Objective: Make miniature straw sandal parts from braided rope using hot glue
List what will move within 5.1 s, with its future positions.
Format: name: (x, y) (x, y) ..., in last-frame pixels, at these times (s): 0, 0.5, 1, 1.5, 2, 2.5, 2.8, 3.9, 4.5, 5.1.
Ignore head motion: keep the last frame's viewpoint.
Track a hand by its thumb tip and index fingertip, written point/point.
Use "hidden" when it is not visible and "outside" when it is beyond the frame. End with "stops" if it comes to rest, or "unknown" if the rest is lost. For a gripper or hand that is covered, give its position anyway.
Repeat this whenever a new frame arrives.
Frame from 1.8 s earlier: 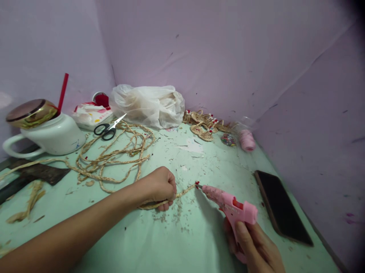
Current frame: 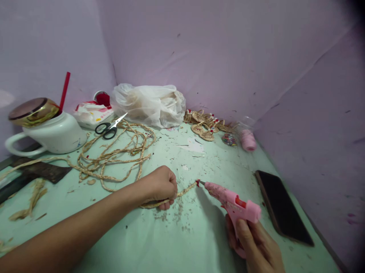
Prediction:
pink hot glue gun: (235, 207) (234, 207) (246, 175) (231, 166) (232, 168) stops
braided straw rope: (181, 193) (182, 194) (183, 192) (191, 184) (196, 199) (194, 196) (190, 197) (184, 199) (187, 196) (191, 206)
left hand: (172, 200)/(176, 196) (172, 199)/(176, 196) (171, 199)/(176, 195) (185, 192)/(180, 186) (192, 205)/(183, 194) (187, 199)/(186, 192) (187, 189)/(186, 195) (190, 183)/(186, 202) (175, 192)/(172, 198) (180, 206)/(180, 210)
right hand: (234, 219)/(226, 215) (234, 218)/(232, 227) (249, 176)/(242, 183) (232, 175)/(233, 169) (208, 188)/(202, 190) (206, 187)/(201, 191) (209, 185)/(206, 189) (204, 206)/(192, 201) (199, 194)/(197, 196) (199, 196)/(197, 198)

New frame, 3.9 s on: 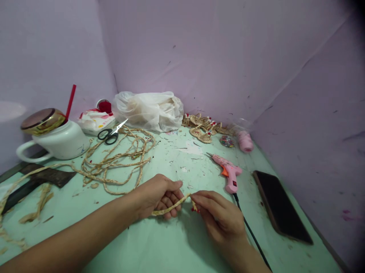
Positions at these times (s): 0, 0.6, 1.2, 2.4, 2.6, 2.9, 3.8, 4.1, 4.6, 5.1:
braided straw rope: (182, 199) (186, 197) (189, 206) (193, 202) (194, 200) (191, 194) (188, 190) stops
left hand: (187, 184)/(184, 202) (174, 193)/(171, 199) (179, 207)/(179, 210) (184, 199)/(181, 204) (185, 198)/(182, 203) (184, 196)/(181, 200) (179, 189)/(176, 194) (179, 189)/(175, 188) (176, 187)/(178, 191) (176, 189)/(175, 195)
right hand: (202, 205)/(190, 201) (197, 194)/(195, 196) (196, 196)/(195, 198) (198, 190)/(197, 190) (202, 189)/(201, 189) (191, 203)/(190, 190) (198, 196)/(193, 191) (199, 196)/(195, 192) (200, 196)/(195, 192) (202, 194)/(196, 191)

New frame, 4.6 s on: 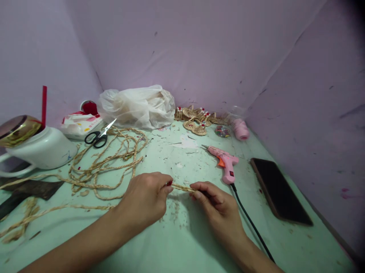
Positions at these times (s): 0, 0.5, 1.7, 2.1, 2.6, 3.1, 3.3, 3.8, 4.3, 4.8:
braided straw rope: (181, 188) (183, 188) (185, 195) (184, 198) (182, 198) (185, 192) (185, 192) (185, 196) (184, 202) (186, 196)
left hand: (169, 185)/(172, 189) (170, 188)/(170, 194) (176, 199)/(176, 206) (172, 197)/(181, 199) (178, 203)/(182, 201) (173, 191)/(176, 198) (174, 191)/(177, 197) (174, 194)/(177, 199) (179, 201)/(181, 206) (177, 196)/(180, 202)
right hand: (195, 192)/(190, 189) (198, 190)/(191, 187) (194, 196)/(186, 192) (194, 199)/(184, 199) (193, 199)/(186, 201) (192, 201)/(191, 187) (196, 195)/(192, 194) (193, 202)/(191, 189) (189, 203)/(185, 204) (189, 207)/(188, 197)

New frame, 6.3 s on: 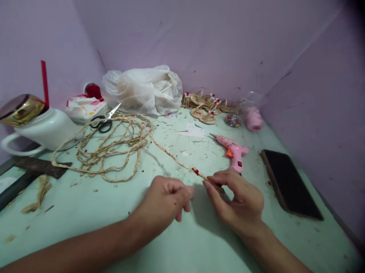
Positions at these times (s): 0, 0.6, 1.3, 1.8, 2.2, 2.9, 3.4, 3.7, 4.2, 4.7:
pink hot glue gun: (235, 151) (235, 151) (228, 157) (252, 172) (244, 170) (234, 178) (229, 180) stops
braided straw rope: (198, 173) (181, 181) (182, 180) (179, 176) stops
left hand: (192, 185)/(187, 206) (189, 183)/(188, 187) (184, 186)/(186, 193) (181, 183)/(181, 192) (181, 182)/(183, 190) (181, 182)/(184, 185) stops
right hand: (206, 183)/(208, 185) (191, 208)/(193, 195) (232, 164)/(230, 167) (249, 189)/(236, 174) (250, 184)/(234, 180) (238, 197)/(226, 188) (233, 199)/(223, 182) (232, 199)/(223, 182) (231, 198)/(222, 182) (230, 197)/(220, 182)

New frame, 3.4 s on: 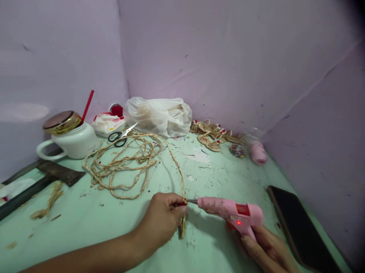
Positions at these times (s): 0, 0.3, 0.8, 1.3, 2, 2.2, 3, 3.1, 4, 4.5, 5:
pink hot glue gun: (237, 215) (236, 214) (236, 214) (235, 213) (236, 213) (234, 214) (233, 216) (232, 216) (233, 217) (233, 221) (236, 177)
left hand: (186, 210)/(189, 213) (186, 209)/(189, 214) (186, 209)/(187, 215) (186, 209)/(188, 214) (186, 208)/(187, 210) (186, 208)/(188, 208) (184, 200)/(184, 212) (183, 200)/(184, 212) (181, 199)/(182, 212) stops
right hand: (241, 238)/(229, 216) (240, 238)/(230, 216) (238, 236)/(229, 216) (238, 235)/(227, 216) (240, 235)/(228, 209) (238, 235)/(226, 212) (239, 236)/(229, 213) (238, 236)/(228, 214) (238, 240)/(227, 214) (242, 242)/(230, 220) (238, 181)/(236, 189)

